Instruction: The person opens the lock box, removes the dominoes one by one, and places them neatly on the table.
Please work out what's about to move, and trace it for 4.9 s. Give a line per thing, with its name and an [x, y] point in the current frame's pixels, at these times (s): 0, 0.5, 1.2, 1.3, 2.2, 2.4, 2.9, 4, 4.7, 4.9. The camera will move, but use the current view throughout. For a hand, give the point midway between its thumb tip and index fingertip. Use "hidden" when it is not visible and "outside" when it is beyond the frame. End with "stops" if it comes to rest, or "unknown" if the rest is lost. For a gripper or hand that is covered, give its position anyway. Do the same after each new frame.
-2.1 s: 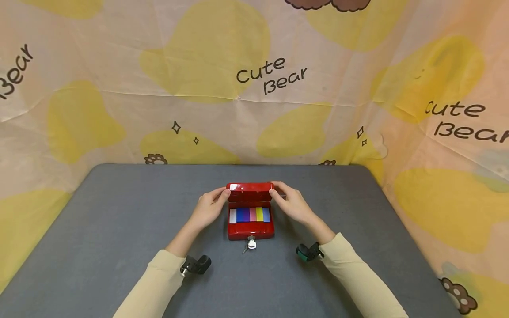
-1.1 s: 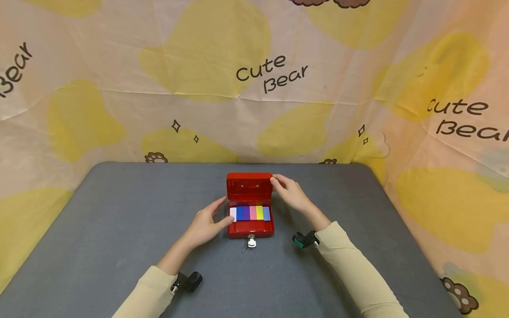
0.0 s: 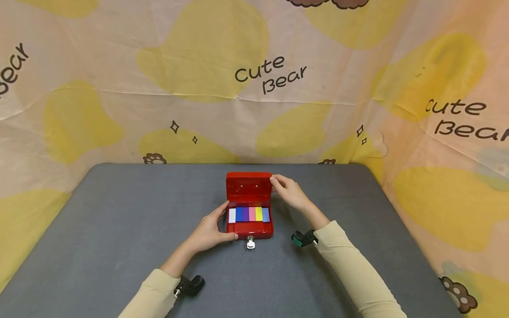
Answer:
right hand: [265, 179] [265, 179] [273, 181] [274, 183] [253, 201] [247, 204] [234, 209] [228, 216] stops

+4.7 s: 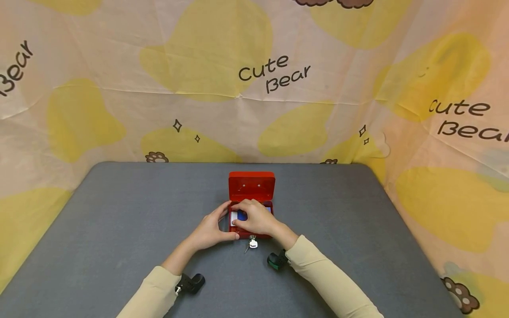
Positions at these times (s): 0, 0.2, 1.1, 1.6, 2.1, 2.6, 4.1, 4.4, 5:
white domino: [234, 216] [234, 216] [235, 219] [234, 218] [234, 218] [238, 216] [272, 207] [280, 207] [286, 210]
right hand: [230, 216] [230, 217] [230, 220] [230, 219] [230, 219] [233, 218] [269, 207] [276, 208] [282, 210]

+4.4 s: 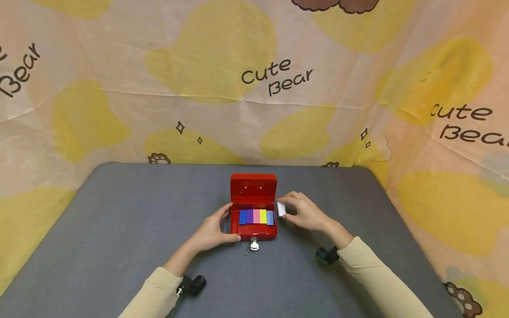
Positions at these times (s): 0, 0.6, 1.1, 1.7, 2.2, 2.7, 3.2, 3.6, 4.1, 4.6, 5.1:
right hand: [277, 210] [284, 212] [285, 214] [284, 214] [284, 213] [281, 210] [273, 210] [265, 208] [256, 207] [248, 211] [242, 214]

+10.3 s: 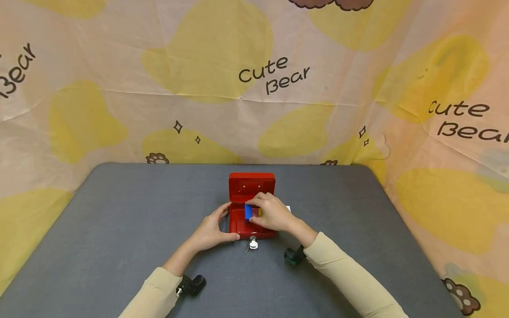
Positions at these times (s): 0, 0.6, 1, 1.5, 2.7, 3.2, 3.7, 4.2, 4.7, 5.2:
dark blue domino: [249, 211] [265, 209] [273, 208] [284, 210] [294, 211] stops
right hand: [245, 213] [260, 209] [270, 209] [281, 211] [291, 212] [291, 213] [291, 213] [290, 212] [286, 209] [277, 209]

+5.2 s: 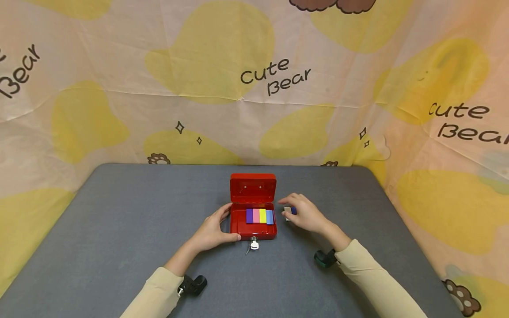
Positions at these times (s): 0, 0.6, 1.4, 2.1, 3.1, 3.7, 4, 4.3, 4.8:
right hand: [278, 210] [265, 211] [248, 218] [247, 220] [243, 219] stops

